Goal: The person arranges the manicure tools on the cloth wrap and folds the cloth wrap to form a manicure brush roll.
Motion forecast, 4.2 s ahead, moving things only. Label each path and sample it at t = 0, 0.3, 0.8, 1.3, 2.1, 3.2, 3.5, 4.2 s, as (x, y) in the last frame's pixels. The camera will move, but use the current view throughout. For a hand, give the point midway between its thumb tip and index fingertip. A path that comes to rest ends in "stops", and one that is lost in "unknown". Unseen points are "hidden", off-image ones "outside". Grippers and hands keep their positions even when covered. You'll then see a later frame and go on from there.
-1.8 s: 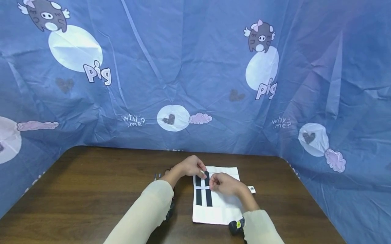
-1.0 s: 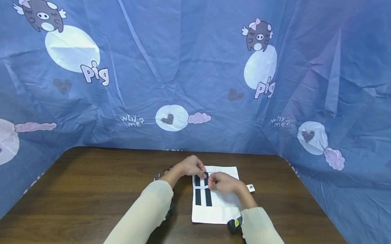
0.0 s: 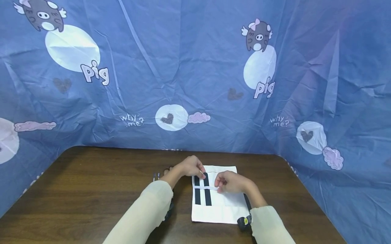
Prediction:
red-handled brush: hidden hidden (172, 184) (172, 184) (172, 184) (182, 183) (181, 182) (191, 175)
left hand: (202, 173) (202, 172) (193, 166) (177, 165) (172, 174) (186, 171) (186, 168) (193, 160)

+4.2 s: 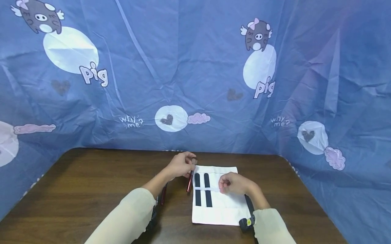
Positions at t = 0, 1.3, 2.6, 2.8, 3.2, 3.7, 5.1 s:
red-handled brush: (191, 176) (213, 171) (215, 181) (216, 185) (217, 189) (218, 191) (218, 192)
left hand: (193, 160) (209, 156) (213, 166) (213, 168) (214, 171) (215, 174) (198, 164)

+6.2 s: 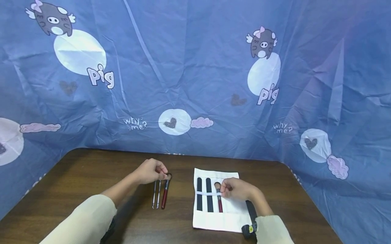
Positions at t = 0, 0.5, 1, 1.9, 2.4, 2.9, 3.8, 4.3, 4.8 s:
red-handled brush: (166, 191) (166, 192) (171, 191) (180, 189) (195, 179) (209, 176) (222, 177) (224, 177) (224, 180)
left hand: (166, 173) (169, 181) (174, 180) (185, 178) (196, 167) (205, 164) (217, 164) (219, 164) (222, 166)
right hand: (220, 190) (226, 193) stops

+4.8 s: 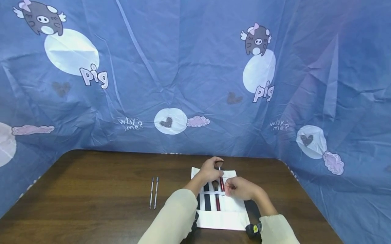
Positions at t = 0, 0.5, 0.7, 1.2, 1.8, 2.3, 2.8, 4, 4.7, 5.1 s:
red-handled brush: (221, 178) (222, 179) (222, 181) (223, 182) (223, 183) (223, 185) (223, 186) (224, 195) stops
left hand: (219, 165) (219, 165) (218, 166) (219, 167) (217, 166) (218, 168) (216, 169) (218, 178) stops

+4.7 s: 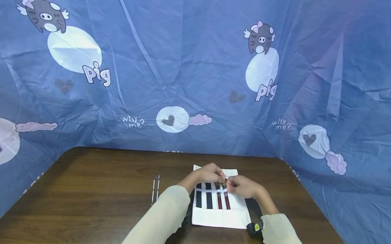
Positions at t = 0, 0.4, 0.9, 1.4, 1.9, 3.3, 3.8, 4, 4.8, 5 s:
thin metal cuticle pusher: (153, 190) (153, 190) (153, 190) (153, 190) (153, 190) (152, 193) (151, 184) (155, 179) (195, 171) (204, 169)
left hand: (220, 178) (219, 178) (202, 167) (176, 166) (157, 174) (154, 180) (154, 169) (158, 165) (193, 157) (201, 156)
right hand: (226, 186) (227, 187) (230, 188) (235, 189) stops

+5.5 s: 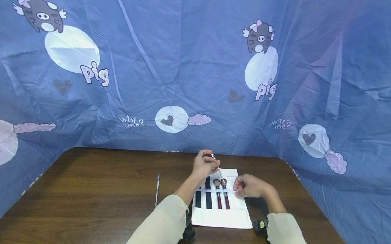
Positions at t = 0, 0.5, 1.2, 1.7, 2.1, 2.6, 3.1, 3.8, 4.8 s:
thin metal cuticle pusher: (218, 167) (224, 171) (225, 175) (226, 175) (227, 176) (228, 176) (228, 179) (230, 184) (231, 188)
left hand: (213, 155) (219, 157) (222, 163) (223, 163) (223, 163) (224, 165) (225, 166) (225, 171) (227, 174)

